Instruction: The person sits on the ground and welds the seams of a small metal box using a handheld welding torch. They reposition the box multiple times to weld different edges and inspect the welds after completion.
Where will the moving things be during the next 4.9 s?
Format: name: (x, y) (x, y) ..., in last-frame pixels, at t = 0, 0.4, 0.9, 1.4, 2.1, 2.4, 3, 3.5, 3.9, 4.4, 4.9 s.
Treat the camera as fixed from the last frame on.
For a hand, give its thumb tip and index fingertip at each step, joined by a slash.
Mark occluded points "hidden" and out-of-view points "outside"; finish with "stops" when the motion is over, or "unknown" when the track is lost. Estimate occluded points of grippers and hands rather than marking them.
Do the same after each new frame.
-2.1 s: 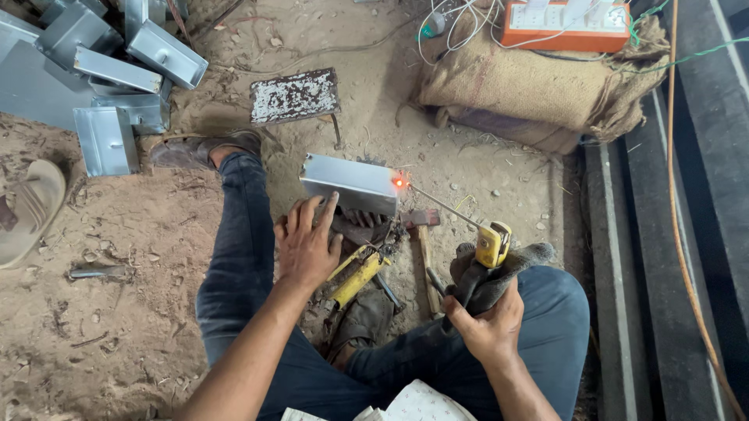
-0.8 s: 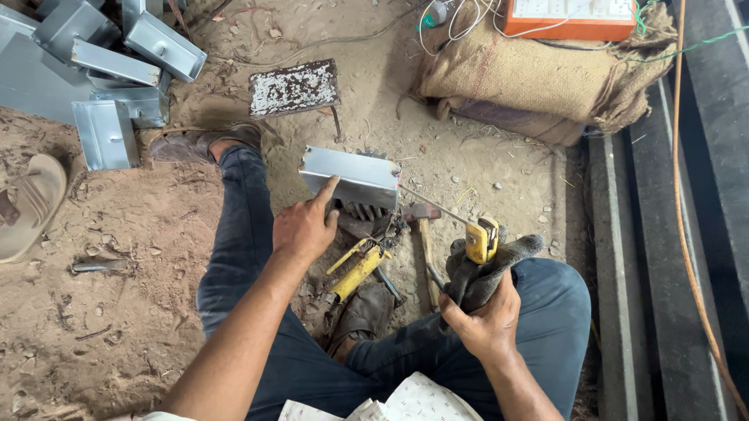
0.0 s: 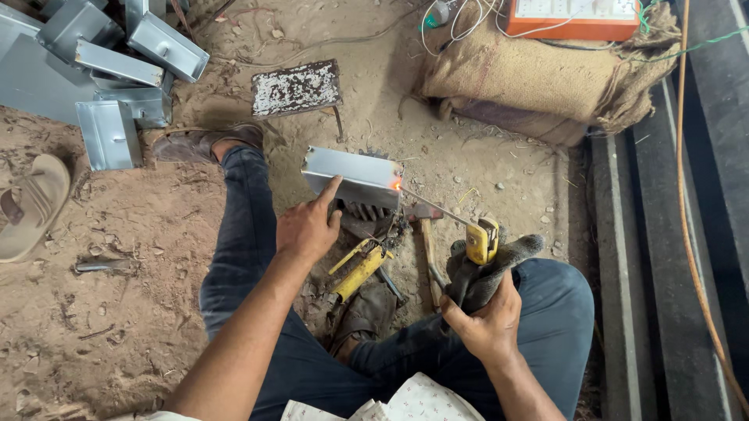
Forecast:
yellow electrode holder with rod and glove wrap: (476, 257) (476, 259) (474, 263) (486, 256) (485, 253) (481, 256) (483, 260) (509, 249) (487, 256) (480, 256) (480, 256)
left hand: (339, 214)/(337, 173) (339, 215)/(337, 175) (337, 216)/(333, 178) (339, 213)/(336, 172) (338, 213)/(334, 172) (336, 215)/(333, 173) (354, 195)/(353, 160) stops
right hand: (445, 296)/(471, 259) (447, 297)/(472, 261) (445, 305)/(474, 261) (449, 294)/(477, 258) (456, 291)/(470, 257) (451, 297)/(473, 262) (450, 299)/(473, 262) (466, 282)/(481, 249) (447, 293)/(472, 258) stops

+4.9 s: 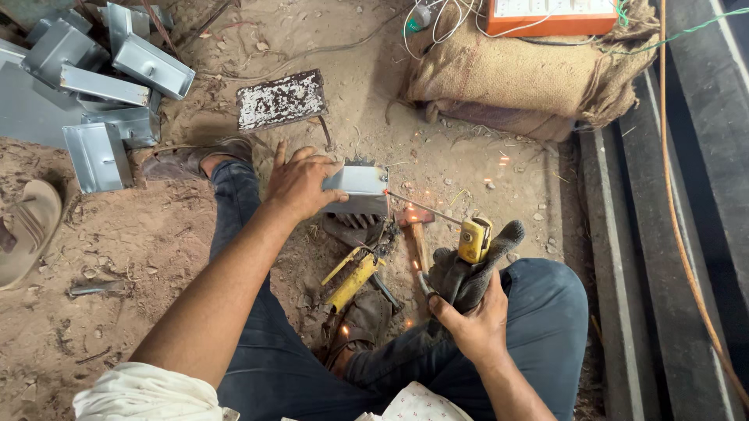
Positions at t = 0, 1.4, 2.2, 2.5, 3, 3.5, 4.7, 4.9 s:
yellow electrode holder with rod and glove wrap: (469, 256) (464, 258) (470, 257) (466, 257) (467, 259) (489, 255) stops
left hand: (345, 203)/(338, 168) (345, 200)/(339, 166) (345, 200)/(339, 165) (345, 201)/(339, 166) (348, 202)/(340, 167) (346, 201)/(340, 167) (349, 216)/(340, 207) (354, 172)/(350, 154)
right hand: (432, 296)/(458, 260) (430, 298)/(456, 259) (434, 297)/(465, 259) (432, 298)/(462, 259) (433, 301)/(459, 264) (448, 288)/(482, 253) (447, 288)/(480, 255) (444, 289)/(478, 259)

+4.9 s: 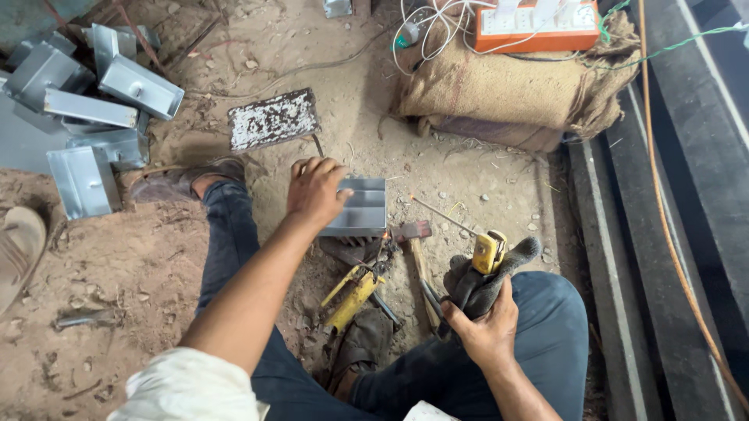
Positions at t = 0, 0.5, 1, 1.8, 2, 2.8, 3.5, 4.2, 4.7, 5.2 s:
small silver metal box: (344, 206) (347, 206) (346, 214) (330, 207) (329, 205) (322, 208) (328, 208) (338, 205) (345, 206) (328, 200)
yellow electrode holder with rod and glove wrap: (482, 268) (481, 275) (484, 283) (492, 222) stops
wooden-handled hammer: (419, 262) (419, 262) (419, 262) (419, 262) (419, 262) (412, 261) (398, 296) (362, 261) (359, 260) (422, 307)
left hand: (351, 191)/(346, 173) (335, 195)/(341, 190) (351, 223)/(335, 213) (358, 183)/(349, 189) (357, 184)/(348, 190) (355, 171)/(347, 184) (366, 173)/(356, 186) (367, 175)/(362, 184) (366, 177)/(359, 183) (347, 171)/(333, 182)
right hand: (445, 302)/(475, 271) (445, 302)/(475, 273) (442, 303)/(472, 271) (487, 208)/(482, 213) (497, 218)/(494, 223) (407, 271)/(418, 257) (389, 310)/(393, 300) (350, 271)/(360, 256) (349, 261)/(359, 246) (416, 309)/(411, 311)

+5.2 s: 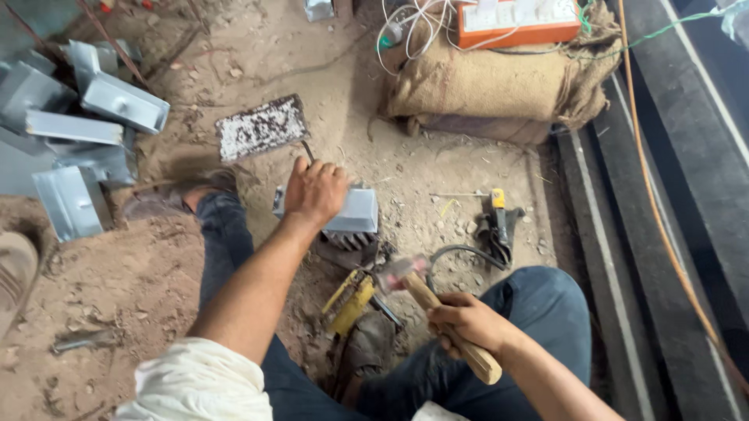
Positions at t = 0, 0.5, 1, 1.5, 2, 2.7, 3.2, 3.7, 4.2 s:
yellow electrode holder with rod and glove wrap: (499, 218) (499, 218) (499, 218) (497, 212) (532, 186) (496, 247) (500, 241) (512, 258) (495, 258)
wooden-handled hammer: (435, 310) (438, 305) (420, 309) stops
left hand: (343, 177)/(330, 189) (347, 177)/(338, 193) (348, 176)/(338, 191) (346, 174)/(337, 191) (348, 179)/(339, 192) (472, 278)/(447, 246) (451, 257)/(456, 239) (458, 278)/(450, 272) (457, 297)/(445, 299)
right hand: (429, 312)/(423, 314) (430, 310)/(430, 309) (432, 268)/(442, 272) (490, 222)/(507, 227) (537, 192)/(529, 195) (461, 237)/(476, 209) (482, 236)/(477, 205) (469, 250)/(481, 221) (451, 265)/(477, 223)

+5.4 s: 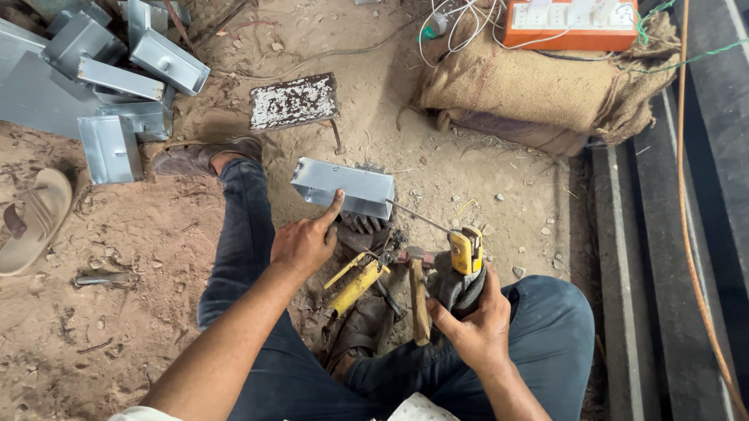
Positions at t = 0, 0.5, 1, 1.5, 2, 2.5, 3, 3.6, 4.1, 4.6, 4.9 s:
yellow electrode holder with rod and glove wrap: (465, 268) (466, 268) (472, 268) (465, 268) (483, 266) (475, 256) (470, 256) (482, 253) (474, 242) stops
right hand: (428, 299)/(458, 262) (432, 298)/(459, 264) (436, 299)/(468, 265) (432, 301)/(463, 265) (443, 295)/(471, 258) (439, 286)/(466, 251) (437, 287)/(463, 252) (444, 281)/(466, 249) (439, 272)/(462, 239) stops

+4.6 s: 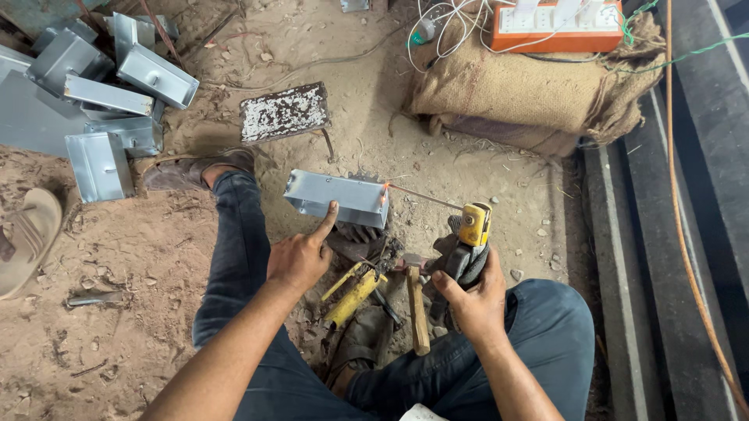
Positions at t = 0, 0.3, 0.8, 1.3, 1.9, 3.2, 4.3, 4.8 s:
yellow electrode holder with rod and glove wrap: (469, 242) (468, 241) (475, 244) (468, 242) (485, 242) (467, 243) (505, 242) (504, 237)
left hand: (324, 248)/(334, 204) (324, 247)/(334, 202) (324, 249)/(335, 204) (325, 250)/(335, 203) (324, 247)/(335, 203) (326, 247)/(332, 209) (343, 283)/(347, 269) (343, 288)/(346, 282)
right hand: (437, 273)/(459, 243) (437, 273)/(457, 243) (440, 275)/(460, 243) (436, 273)/(459, 246) (446, 268)/(472, 233) (435, 277)/(457, 245) (494, 240)/(493, 244) (500, 224)/(526, 213)

